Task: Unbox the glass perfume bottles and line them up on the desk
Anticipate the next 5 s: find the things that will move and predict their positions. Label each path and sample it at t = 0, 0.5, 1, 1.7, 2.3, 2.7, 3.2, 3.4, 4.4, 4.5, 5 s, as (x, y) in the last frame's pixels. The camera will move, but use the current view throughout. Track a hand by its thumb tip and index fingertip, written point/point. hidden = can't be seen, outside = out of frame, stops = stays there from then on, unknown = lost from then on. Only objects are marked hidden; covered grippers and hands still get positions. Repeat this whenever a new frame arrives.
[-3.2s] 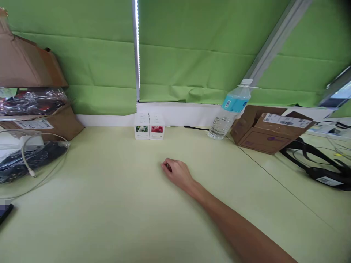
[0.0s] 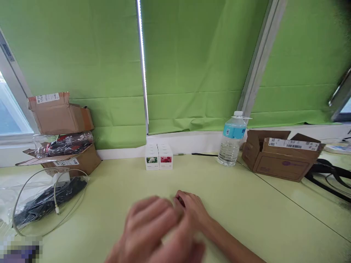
white perfume box with green flower picture: (152, 162) (152, 162) (150, 161) (162, 188) (166, 193) (169, 191) (171, 194) (170, 194) (168, 199) stops
right hand: (178, 199)/(178, 204) (168, 181)/(165, 180) (154, 167)/(152, 156) (167, 183)/(160, 176) (169, 184)/(166, 175) (174, 187)/(178, 193) (181, 196)/(184, 195) (179, 191)/(182, 195) (176, 187)/(169, 185) (177, 188)/(169, 187) (178, 188)/(179, 189)

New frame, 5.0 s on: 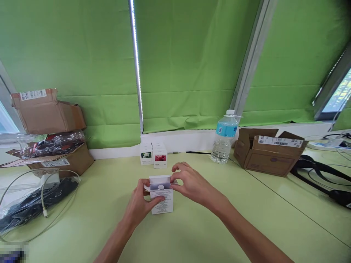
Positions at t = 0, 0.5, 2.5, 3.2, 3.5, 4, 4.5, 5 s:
white perfume box with green flower picture: (162, 198) (162, 196) (159, 191) (152, 185) (152, 184) (151, 184) (142, 182) (142, 183)
plain white cardboard insert: hidden hidden hidden hidden hidden (167, 186) (161, 180) (158, 185)
left hand: (161, 196)/(150, 188) (161, 204)/(150, 178) (146, 200)/(152, 189) (139, 195)/(143, 185) (138, 194)/(141, 184) (137, 193)/(141, 183) (129, 191)/(133, 181) (141, 188)/(144, 176)
right hand: (171, 187)/(171, 187) (167, 187)/(167, 194) (165, 194)/(161, 190) (169, 183)/(166, 186) (169, 185)/(166, 188) (170, 184)/(169, 189) (174, 181)/(174, 187) (175, 182)/(177, 187)

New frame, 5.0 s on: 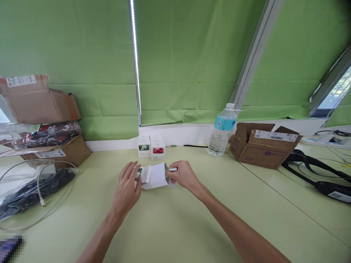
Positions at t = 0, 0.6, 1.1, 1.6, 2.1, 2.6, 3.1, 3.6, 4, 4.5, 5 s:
white perfume box with green flower picture: (140, 174) (116, 172) stops
clear glass perfume bottle: (167, 173) (172, 177) (169, 193) (159, 189) (158, 187) (160, 184) stops
plain white cardboard insert: (156, 176) (145, 178) (140, 175) stops
silver cylindrical perfume cap: (173, 169) (180, 168) (173, 173) (167, 178) (170, 177) (176, 183) (177, 180) (180, 180) stops
left hand: (138, 179)/(142, 167) (134, 184)/(141, 172) (154, 186)/(155, 178) (159, 194)/(161, 187) (156, 191)/(159, 183) (156, 188)/(158, 180) stops
right hand: (172, 173)/(175, 178) (180, 174)/(182, 178) (176, 187)/(175, 185) (168, 183)/(171, 187) (169, 182)/(167, 184) (180, 190)/(181, 191) (177, 187)/(178, 183) (185, 185)/(179, 181) (186, 185)/(178, 183) (176, 187)/(174, 178) (164, 187)/(164, 182)

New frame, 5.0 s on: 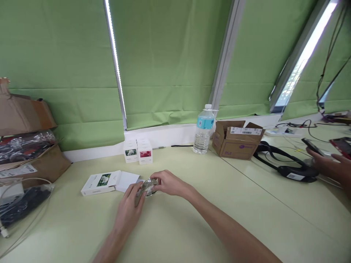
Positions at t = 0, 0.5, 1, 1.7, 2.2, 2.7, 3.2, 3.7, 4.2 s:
clear glass perfume bottle: (148, 188) (172, 162) (176, 161) (173, 151) stops
silver cylindrical perfume cap: (168, 183) (168, 185) (168, 185) (168, 185) (169, 179) (173, 157) stops
small silvery bottle stopper: (163, 188) (163, 188) (163, 188) (163, 188) (163, 188) (163, 188) (163, 188) (168, 178) (176, 161)
left hand: (144, 193)/(144, 183) (144, 193)/(145, 189) (144, 195)/(147, 190) (145, 196)/(149, 193) (147, 196)/(150, 196) (147, 197)/(150, 199) stops
right hand: (153, 190)/(152, 186) (174, 162)/(175, 164) (180, 162)/(179, 162) (178, 152)/(177, 147) (172, 181)/(169, 179) (179, 158)/(176, 156) (173, 166)/(174, 169) (171, 179)/(169, 179) (180, 162)/(177, 162)

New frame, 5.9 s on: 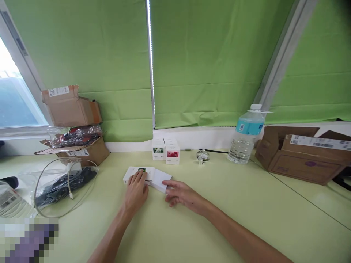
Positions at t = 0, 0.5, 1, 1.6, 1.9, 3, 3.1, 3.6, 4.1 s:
white perfume box with green flower picture: (137, 175) (141, 177) (145, 174) (119, 164) (113, 155) (105, 149) stops
plain white cardboard insert: (161, 180) (174, 178) (168, 175) (167, 184) (166, 183) stops
left hand: (145, 185)/(148, 174) (141, 186)/(138, 172) (142, 183)/(140, 172) (121, 174)/(116, 172) (115, 165)/(111, 165) (110, 160)/(105, 160) (111, 160)/(106, 160) (121, 165)/(120, 165) (143, 182)/(146, 180)
right hand: (167, 191)/(163, 184) (182, 176)/(180, 179) (181, 172)/(176, 173) (175, 182)/(173, 184) (174, 183)/(172, 186) (175, 184)/(172, 188) (175, 184)/(172, 188) (173, 185)/(171, 187) (177, 190)/(174, 187)

